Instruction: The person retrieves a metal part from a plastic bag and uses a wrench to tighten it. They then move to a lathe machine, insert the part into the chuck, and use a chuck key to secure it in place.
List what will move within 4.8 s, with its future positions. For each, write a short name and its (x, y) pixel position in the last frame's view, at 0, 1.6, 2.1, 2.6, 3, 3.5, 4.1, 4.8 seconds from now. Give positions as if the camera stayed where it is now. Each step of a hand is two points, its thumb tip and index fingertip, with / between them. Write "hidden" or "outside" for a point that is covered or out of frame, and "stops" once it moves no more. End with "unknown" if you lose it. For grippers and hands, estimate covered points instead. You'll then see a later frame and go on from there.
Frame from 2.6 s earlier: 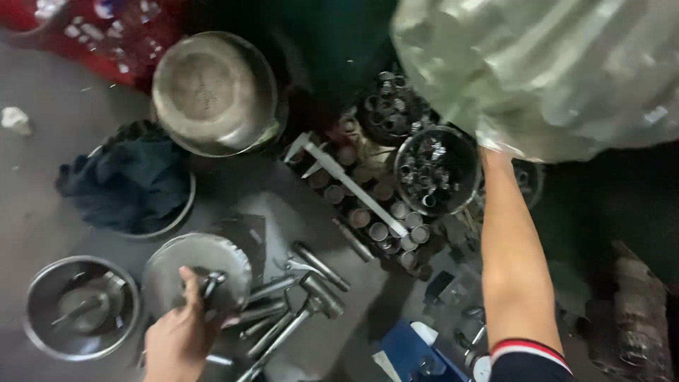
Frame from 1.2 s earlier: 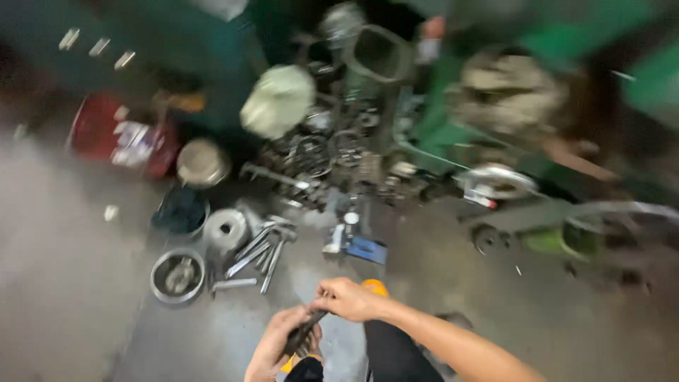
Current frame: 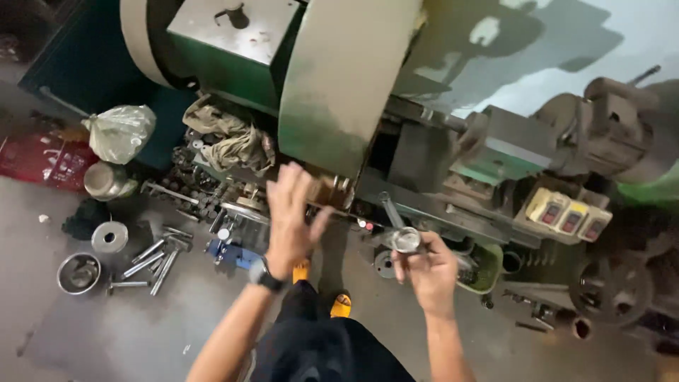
dark steel connecting rod: (397, 225) (453, 140) (376, 160) (301, 179) (243, 194) (224, 215) (222, 197) (276, 119)
steel pin with roller bearing: (407, 240) (455, 151) (373, 163) (296, 175) (236, 184) (217, 205) (215, 188) (291, 97)
curved metal chuck guard: (345, 85) outside outside stops
left hand: (327, 213)/(307, 175) outside unknown
right hand: (412, 256)/(406, 240) (462, 157)/(464, 146) outside outside (264, 78)/(271, 36) (235, 109)/(229, 94) (244, 118)/(241, 104) (283, 112)/(282, 84)

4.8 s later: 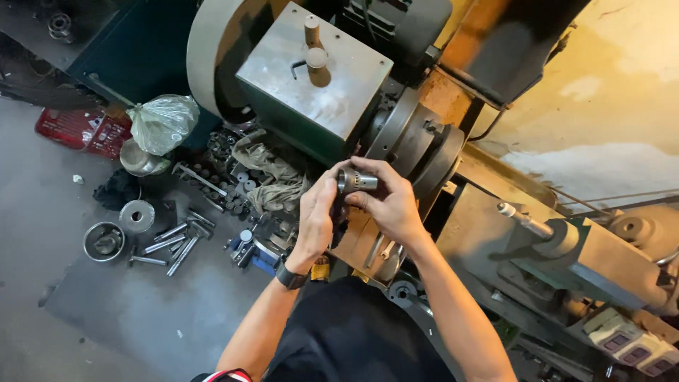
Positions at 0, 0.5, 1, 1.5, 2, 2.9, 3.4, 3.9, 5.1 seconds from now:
dark steel connecting rod: (339, 204) (337, 212) (290, 226) (281, 222) (402, 257) (430, 229) (434, 230) (444, 233) (465, 161)
steel pin with roller bearing: (361, 183) (355, 189) (303, 202) (343, 93) (331, 101) stops
left hand: (323, 178)/(343, 162) (332, 191)/(347, 215) (282, 210)/(301, 234) (251, 206)/(269, 203) (407, 240)/(406, 259) (425, 233)/(430, 232) (430, 235)/(432, 239) (445, 236)/(455, 217) (462, 165)/(473, 149)
right hand: (348, 198)/(353, 163) (348, 199)/(346, 177) (299, 216)/(294, 195) (329, 102)/(343, 88) (401, 170)/(409, 163) (447, 225)/(442, 200) (444, 230)/(439, 205) (442, 238)/(439, 211) (447, 210)/(443, 198)

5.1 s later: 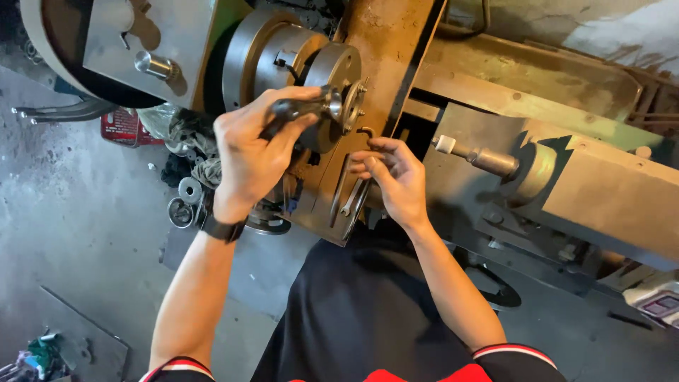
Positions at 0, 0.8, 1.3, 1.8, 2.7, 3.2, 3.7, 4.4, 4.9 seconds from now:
dark steel connecting rod: (303, 108) (312, 94) (327, 92) (334, 102) (325, 103) (324, 103) (322, 102) (327, 103) hidden
left hand: (307, 114)/(305, 89) (338, 105)/(336, 68) (335, 107)/(333, 93) (326, 116)/(333, 99) (313, 118)/(324, 93) (311, 120)/(323, 96) (308, 119)/(322, 94) (317, 117)/(324, 95) (400, 94)/(404, 85)
right hand: (370, 161)/(371, 144) (381, 153)/(379, 147) (327, 146)/(354, 90) (324, 146)/(359, 89) (319, 143)/(353, 86) (318, 143)/(352, 86) (319, 143)/(352, 86) (321, 145)/(352, 89) (355, 138)/(362, 102)

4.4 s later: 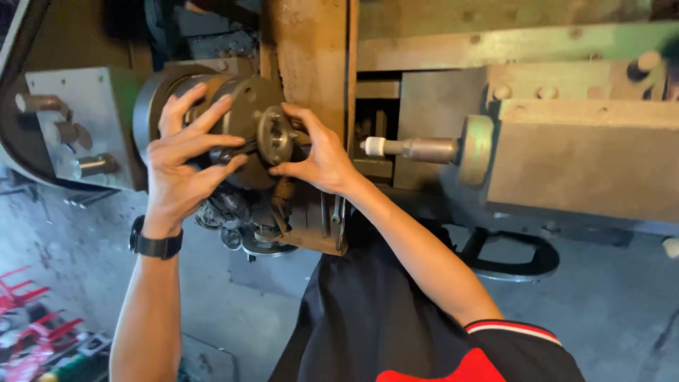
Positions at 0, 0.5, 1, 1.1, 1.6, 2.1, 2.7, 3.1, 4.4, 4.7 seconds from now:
dark steel connecting rod: (236, 152) hidden hidden hidden hidden (244, 144) (253, 136) hidden (221, 146) (221, 146)
large spoked handwheel: (507, 257) (507, 257) (507, 257) (507, 257) (507, 257) (507, 257) (507, 257) (507, 257) (507, 257) (481, 253)
left hand: (242, 161)/(238, 139) (332, 96)/(334, 83) (339, 88)/(336, 78) (336, 94)/(333, 83) (333, 131)/(327, 117) (306, 156)/(298, 131) (310, 153)/(303, 128) (290, 162)/(293, 123) (349, 228)/(344, 224) (441, 242)/(437, 236)
right hand: (272, 176)/(283, 108) (308, 153)/(304, 113) (311, 146)/(315, 95) (307, 150)/(312, 88) (315, 142)/(318, 106) (307, 145)/(314, 105) (310, 139)/(316, 110) (307, 142)/(311, 106) (353, 171)/(361, 172) outside

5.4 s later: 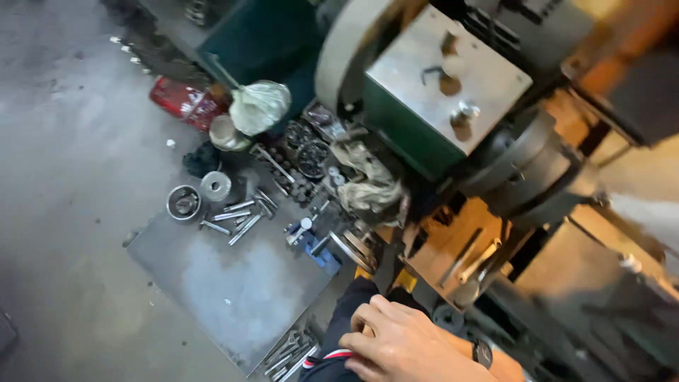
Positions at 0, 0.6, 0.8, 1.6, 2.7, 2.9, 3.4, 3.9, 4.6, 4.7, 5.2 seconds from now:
round lathe chuck: (530, 172) (530, 172) (530, 172) (539, 173) (509, 162) (508, 161) (507, 163) (518, 162) (497, 161) (499, 161) (518, 160)
small steel wrench: (480, 261) (480, 261) (480, 261) (482, 254) (532, 235) (541, 228) (538, 229) (542, 237) (539, 226) (538, 226) (543, 234)
left hand: (488, 292)/(491, 289) (508, 257)/(514, 252) (531, 288)/(538, 283) (554, 158)/(569, 147) (547, 132)/(552, 106) (548, 131)/(551, 105) (545, 132)/(549, 107) (512, 168)/(523, 135) (544, 124)/(527, 101) (543, 127)/(529, 102) (510, 173)/(513, 140)
right hand: (353, 369)/(350, 350) (366, 346)/(374, 336) (403, 300)/(408, 297) (481, 247)/(489, 243) (521, 240)/(530, 234) (526, 237)/(560, 219) (525, 234)/(547, 222) (533, 240)/(554, 225) (530, 230)/(554, 215) (527, 231)/(550, 217) (540, 238)/(557, 221)

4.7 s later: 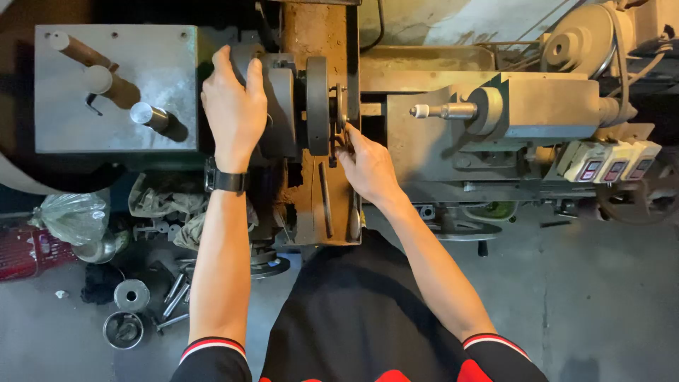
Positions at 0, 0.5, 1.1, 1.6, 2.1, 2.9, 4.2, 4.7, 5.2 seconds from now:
round lathe chuck: (280, 106) (277, 103) (278, 103) (279, 102) (280, 100) (269, 102) (289, 100) (294, 120) (294, 120)
small steel wrench: (347, 138) (359, 139) (346, 135) (342, 163) (347, 172) stops
thin dark metal bar: (326, 199) (326, 199) (326, 199) (326, 199) (324, 185) (374, 175) (371, 166) (327, 182) (331, 192)
left hand: (256, 63)/(226, 48) (259, 132)/(223, 108) (254, 82)/(229, 58) (254, 88)/(224, 63) (253, 87)/(225, 62) (232, 65)/(209, 60) (238, 67)/(214, 57) (267, 204)/(250, 193) (219, 274)/(227, 284)
right hand: (339, 152)/(346, 125) (357, 147)/(355, 123) (341, 148)/(345, 123) (333, 165)/(343, 138) (329, 208)/(337, 198) (365, 179)/(371, 179) (368, 175)/(370, 170) (328, 211)/(323, 208) (296, 244)/(292, 239)

